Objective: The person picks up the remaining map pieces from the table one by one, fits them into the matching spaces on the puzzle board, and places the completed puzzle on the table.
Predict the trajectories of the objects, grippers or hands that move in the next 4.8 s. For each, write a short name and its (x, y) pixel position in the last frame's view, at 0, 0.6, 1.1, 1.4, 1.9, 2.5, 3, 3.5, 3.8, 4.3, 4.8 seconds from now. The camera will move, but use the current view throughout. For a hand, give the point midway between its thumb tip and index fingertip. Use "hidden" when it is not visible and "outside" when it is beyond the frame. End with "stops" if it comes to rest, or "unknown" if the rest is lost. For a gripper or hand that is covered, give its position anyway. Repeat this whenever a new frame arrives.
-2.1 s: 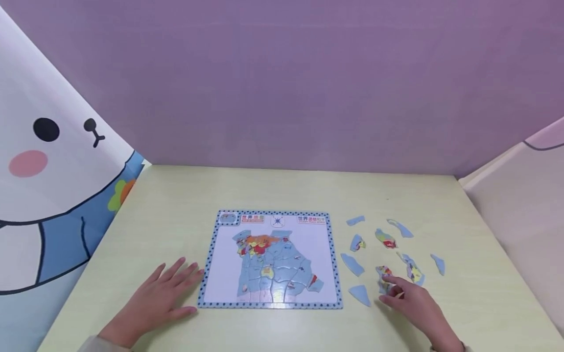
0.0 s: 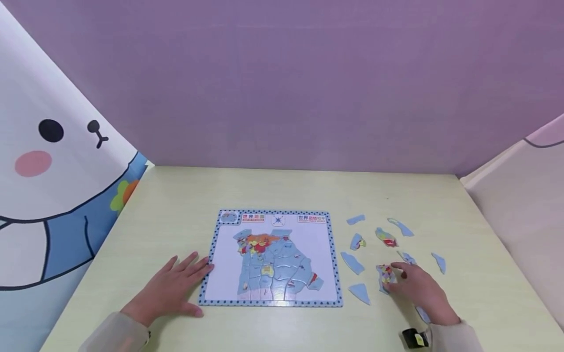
multicolored Africa puzzle piece: (386, 278) (386, 278) (385, 277) (385, 277) (385, 275) (381, 276) (379, 274) (383, 265) (386, 259) (371, 259) (350, 259)

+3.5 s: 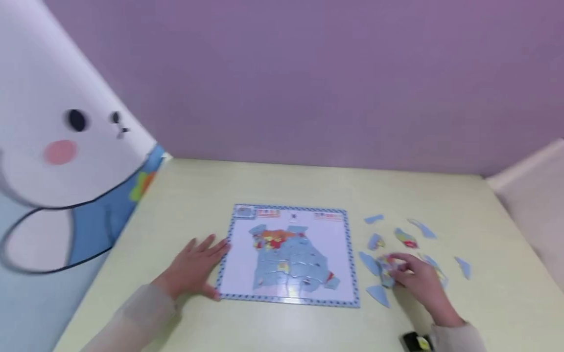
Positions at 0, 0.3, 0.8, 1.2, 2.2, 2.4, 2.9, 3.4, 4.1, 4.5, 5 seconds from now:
multicolored Africa puzzle piece: (403, 267) (406, 261) (391, 260) (368, 259) (315, 261) (307, 258) (290, 256) (269, 253) (251, 259) (249, 261) (246, 260)

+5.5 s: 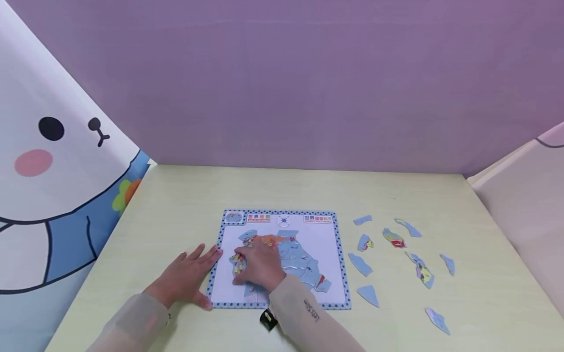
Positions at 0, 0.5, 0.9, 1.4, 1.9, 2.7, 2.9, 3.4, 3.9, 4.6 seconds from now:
right hand: (232, 267) (233, 268) (234, 267) (233, 267) (234, 266) (236, 267) (237, 268) (249, 257) (308, 256) (360, 275)

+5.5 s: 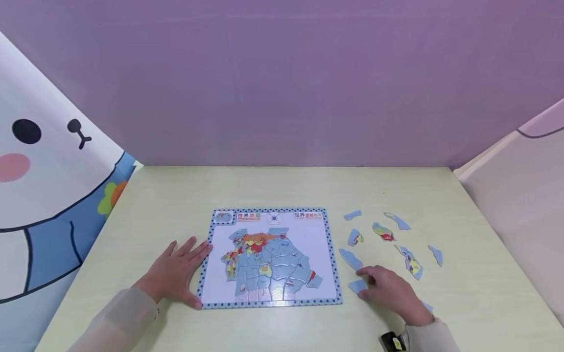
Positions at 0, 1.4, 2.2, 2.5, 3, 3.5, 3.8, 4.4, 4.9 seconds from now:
light blue triangular puzzle piece: (358, 287) (355, 289) (319, 280) (306, 280) (291, 276) (261, 275) (255, 275) (245, 276) (235, 281)
right hand: (355, 286) (356, 289) (324, 278) (312, 276) (295, 273) (266, 272) (259, 272) (248, 272) (238, 278)

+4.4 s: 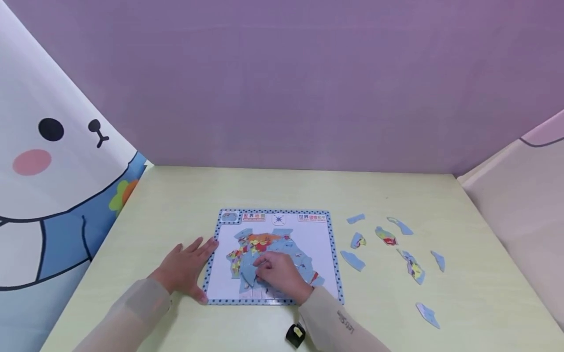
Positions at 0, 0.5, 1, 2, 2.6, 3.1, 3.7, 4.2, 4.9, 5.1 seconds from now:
light blue triangular puzzle piece: (249, 274) (240, 278) (235, 281) (233, 285) stops
right hand: (252, 271) (243, 275) (238, 277) (237, 282) (236, 284) (234, 284) (234, 285) (231, 278) (228, 284) (227, 288)

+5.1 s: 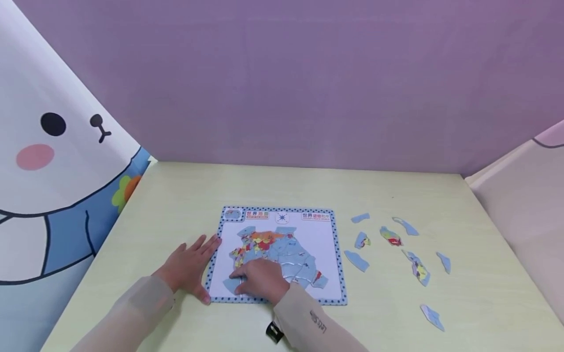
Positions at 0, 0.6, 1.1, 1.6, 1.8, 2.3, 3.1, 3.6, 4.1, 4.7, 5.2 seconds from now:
right hand: (230, 286) (233, 285) (239, 275) (231, 263) (231, 263) (231, 262) (232, 263) (229, 285) (230, 286) (221, 284) (241, 263)

